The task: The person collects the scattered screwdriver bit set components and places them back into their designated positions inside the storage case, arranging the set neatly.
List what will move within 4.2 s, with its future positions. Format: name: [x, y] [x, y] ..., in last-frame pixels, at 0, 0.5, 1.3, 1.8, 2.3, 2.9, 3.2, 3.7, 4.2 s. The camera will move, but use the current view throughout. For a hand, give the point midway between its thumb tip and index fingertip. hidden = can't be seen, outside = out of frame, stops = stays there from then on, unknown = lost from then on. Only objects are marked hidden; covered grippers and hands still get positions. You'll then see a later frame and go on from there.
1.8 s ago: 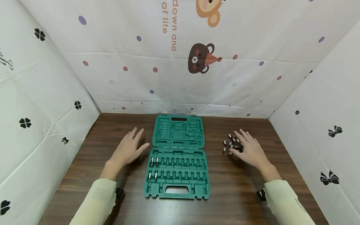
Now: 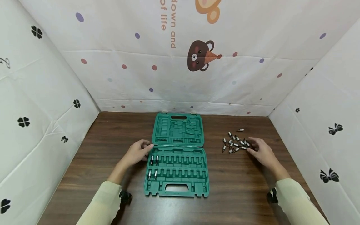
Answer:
silver and black bit socket: [246, 142] [246, 142] [247, 142] [248, 142] [250, 143] [251, 141] [250, 140] [243, 139] [233, 139]
right hand: [251, 144] [251, 144] [251, 144] [251, 144] [253, 144] [255, 142] [253, 141] [247, 140] [236, 139]

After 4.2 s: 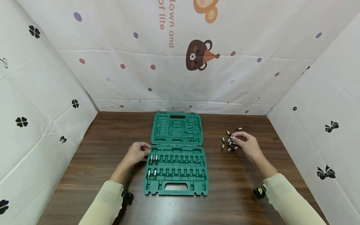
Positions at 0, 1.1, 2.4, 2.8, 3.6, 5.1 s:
silver and black bit socket: [231, 137] [202, 144] [177, 157] [167, 164] [162, 170] [161, 174]
right hand: [235, 138] [205, 145] [177, 157] [168, 164] [162, 172] [159, 171]

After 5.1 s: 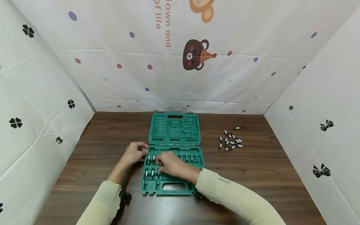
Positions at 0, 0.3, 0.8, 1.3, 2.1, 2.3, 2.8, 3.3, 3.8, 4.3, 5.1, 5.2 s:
right hand: [157, 171] [157, 171] [157, 171] [159, 170] [175, 162] [180, 160] [194, 153] [206, 151] [216, 148] [220, 148] stops

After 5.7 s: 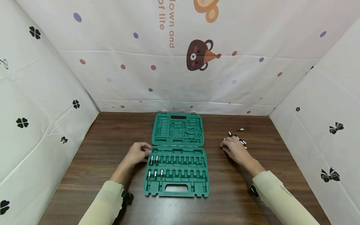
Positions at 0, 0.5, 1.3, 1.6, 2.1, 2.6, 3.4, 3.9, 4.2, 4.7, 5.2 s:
silver and black bit socket: [223, 148] [221, 147] [210, 149] [204, 151] [190, 157] [177, 164] [168, 172] stops
right hand: [224, 149] [221, 148] [210, 151] [204, 153] [190, 159] [177, 165] [168, 175] [165, 177] [165, 177] [165, 176] [165, 173]

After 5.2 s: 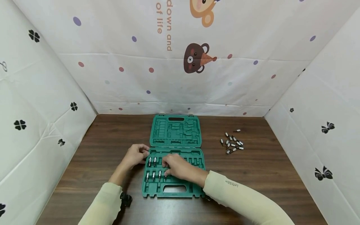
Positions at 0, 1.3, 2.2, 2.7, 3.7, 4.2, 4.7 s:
right hand: [164, 174] [166, 170] [190, 158] [209, 148] [229, 153] stops

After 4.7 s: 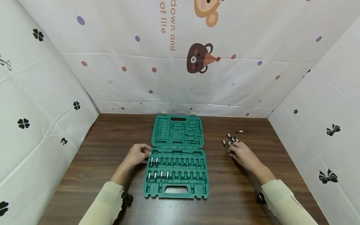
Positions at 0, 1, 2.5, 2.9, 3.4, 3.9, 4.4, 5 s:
silver and black bit socket: [230, 153] [222, 153] [194, 162] [185, 165] [177, 171] [173, 174] [173, 176] [173, 177]
right hand: [231, 155] [223, 154] [196, 163] [187, 167] [178, 172] [174, 176] [171, 175] [171, 174]

